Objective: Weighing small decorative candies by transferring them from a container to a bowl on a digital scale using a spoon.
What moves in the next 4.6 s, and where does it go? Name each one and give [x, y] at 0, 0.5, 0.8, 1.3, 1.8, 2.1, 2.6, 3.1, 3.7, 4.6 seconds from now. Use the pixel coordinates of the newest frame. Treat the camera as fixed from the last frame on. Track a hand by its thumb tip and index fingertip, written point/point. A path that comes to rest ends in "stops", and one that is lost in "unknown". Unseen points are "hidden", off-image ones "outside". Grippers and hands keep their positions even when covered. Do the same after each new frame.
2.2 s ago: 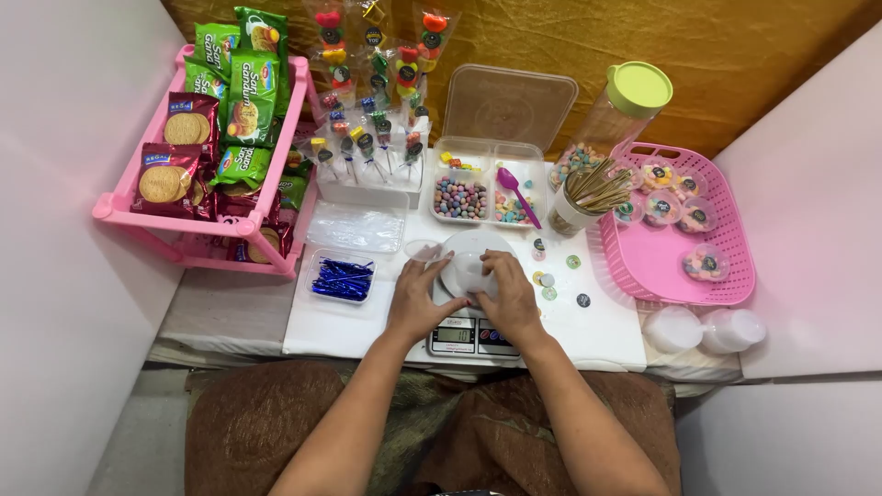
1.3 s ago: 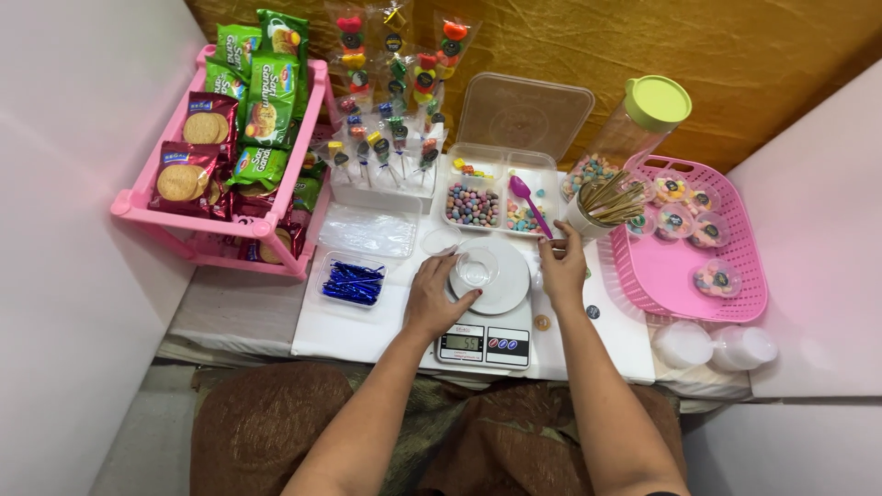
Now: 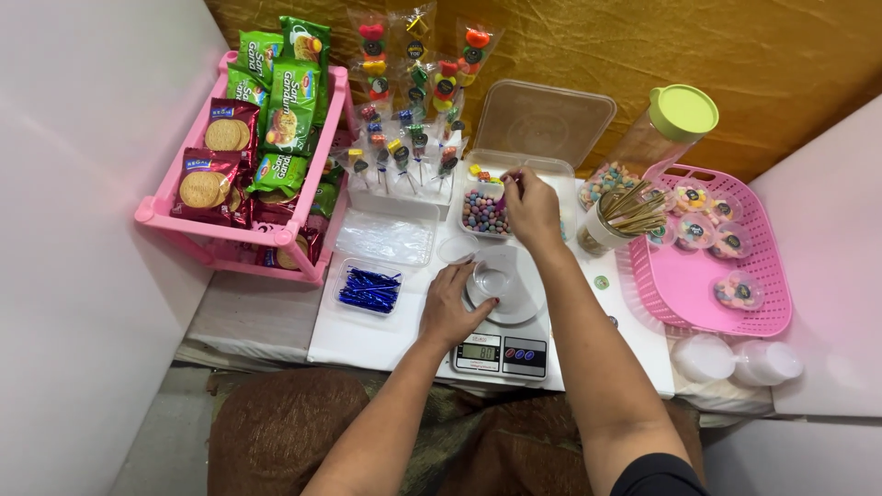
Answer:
purple plastic spoon: [506, 183] [523, 202] [529, 215] [542, 220] [551, 250] [532, 278] [540, 280] [531, 282] [518, 299] [521, 290]
right hand: [510, 181]/[504, 181] [534, 198]/[519, 200] [541, 216]/[528, 210] [562, 224]/[550, 214] [581, 254]/[564, 244] [556, 281]/[539, 273] [564, 280]/[546, 274] [554, 281]/[535, 278] [524, 300]/[510, 299] [529, 296]/[510, 294]

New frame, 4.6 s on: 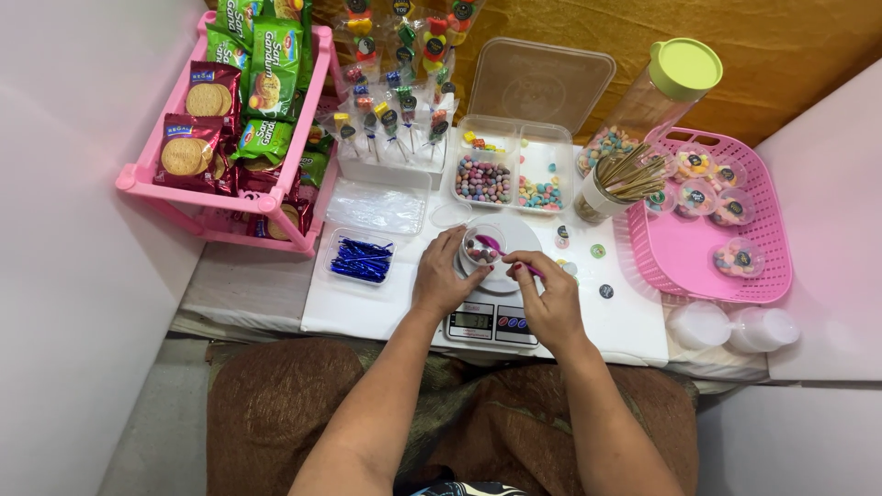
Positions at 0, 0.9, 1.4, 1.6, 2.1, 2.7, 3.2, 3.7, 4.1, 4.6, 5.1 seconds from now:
right hand: [519, 263]/[501, 261] [512, 265]/[496, 264] [511, 267]/[497, 263] [533, 259]/[523, 254] [522, 265]/[515, 266] [511, 263]/[504, 261] [515, 264]/[507, 263] [515, 259]/[504, 258] [519, 261]/[510, 260] [514, 262]/[507, 261] [512, 260]/[502, 259]

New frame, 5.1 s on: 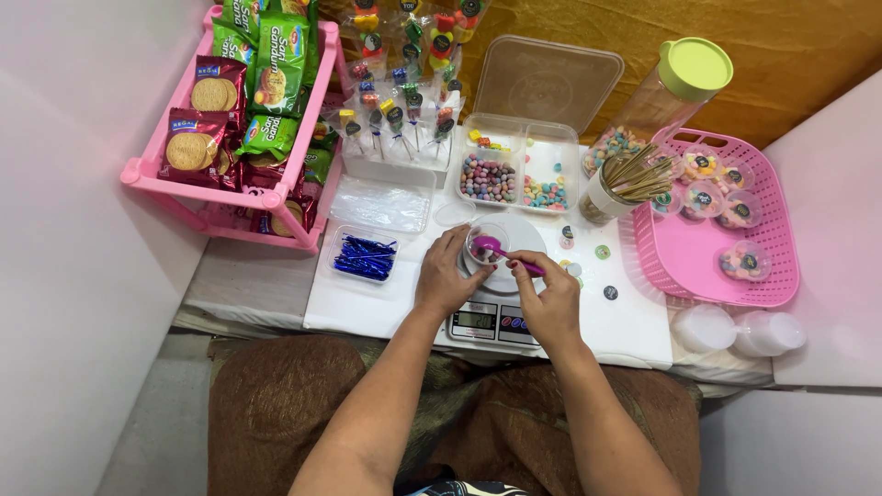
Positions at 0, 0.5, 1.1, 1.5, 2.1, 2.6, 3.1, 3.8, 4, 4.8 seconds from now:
right hand: [516, 260]/[507, 258] [525, 259]/[515, 257] [527, 264]/[518, 265] [528, 262]/[516, 264] [520, 262]/[510, 263] [523, 262]/[513, 262] [521, 263]/[514, 267] [534, 257]/[525, 261] [521, 260]/[514, 265] [533, 249]/[524, 256]

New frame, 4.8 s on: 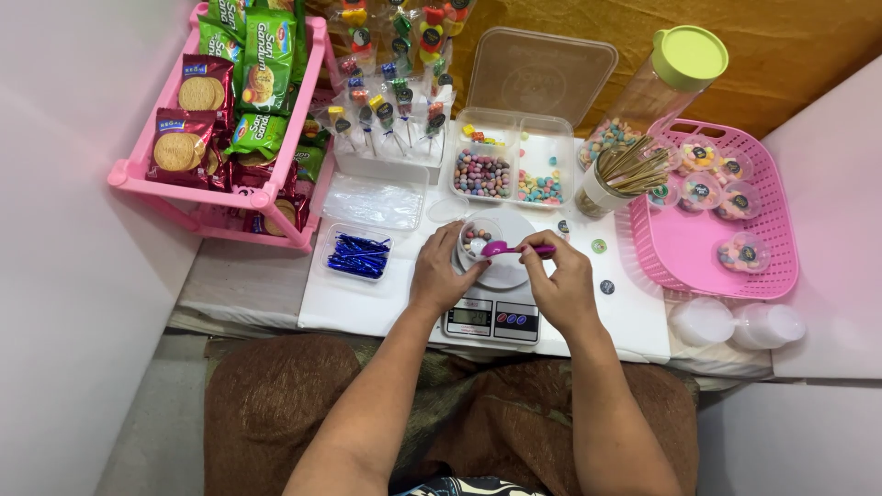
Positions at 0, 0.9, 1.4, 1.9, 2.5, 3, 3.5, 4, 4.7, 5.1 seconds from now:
purple plastic spoon: [518, 249] [519, 247] [517, 176] [522, 181] [518, 177] [529, 186] [537, 235] [526, 247] [523, 248] [518, 251]
right hand: [528, 245]/[518, 251] [531, 243]/[521, 248] [536, 171]/[523, 171] [540, 184]/[531, 178] [538, 183]/[526, 176] [558, 193]/[544, 185] [568, 235]/[552, 230] [543, 243]/[529, 245] [541, 245]/[526, 249] [528, 249]/[517, 252]

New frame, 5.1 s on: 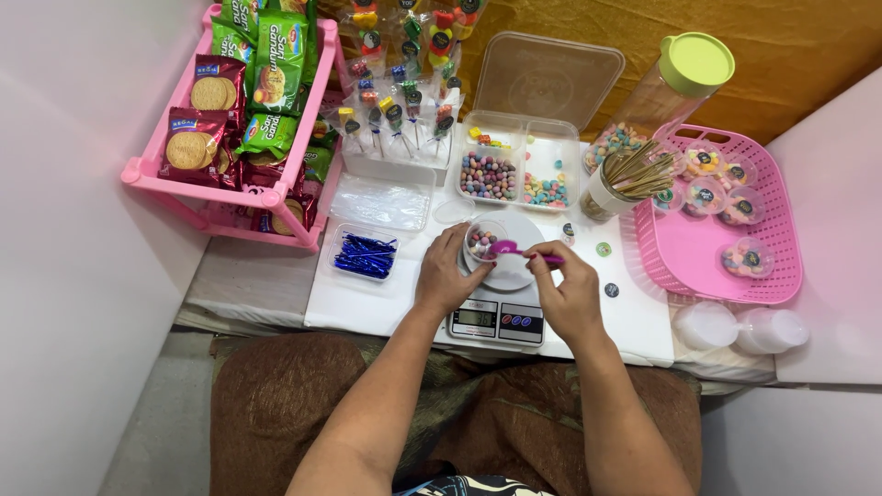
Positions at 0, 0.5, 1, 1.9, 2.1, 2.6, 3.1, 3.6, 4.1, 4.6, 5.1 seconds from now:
purple plastic spoon: [525, 254] [518, 256] [519, 251] [524, 259] [517, 259] [513, 255] [516, 257] [525, 252] [527, 254] [505, 257] [511, 254]
right hand: [535, 252]/[523, 255] [527, 254]/[516, 258] [530, 252]/[518, 253] [528, 256]/[525, 265] [519, 256]/[516, 263] [519, 259]/[511, 258] [523, 255]/[515, 259] [534, 254]/[525, 256] [534, 254]/[525, 259] [510, 261]/[502, 262] [520, 256]/[511, 259]

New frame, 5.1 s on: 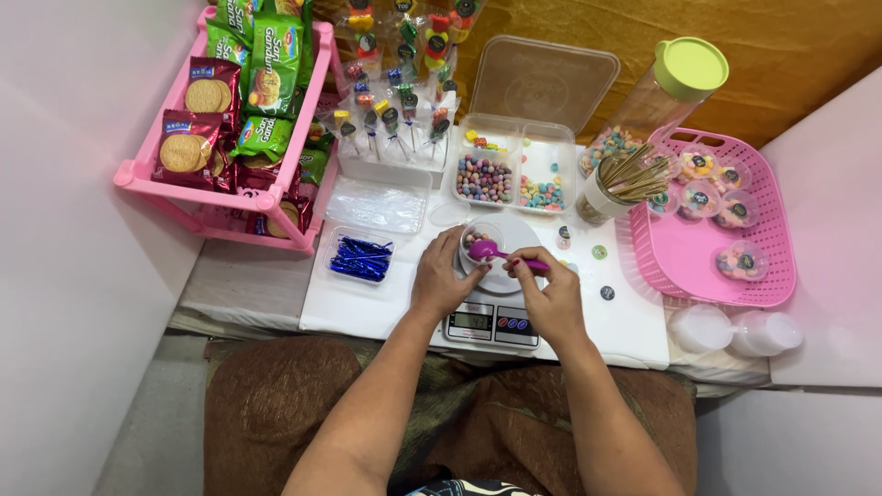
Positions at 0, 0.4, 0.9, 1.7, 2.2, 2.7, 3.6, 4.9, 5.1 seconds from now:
right hand: [516, 259]/[507, 261] [514, 260]/[503, 261] [520, 257]/[509, 259] [518, 257]/[506, 258] [521, 256]/[509, 257] [536, 253]/[522, 258] [526, 250]/[513, 253] stops

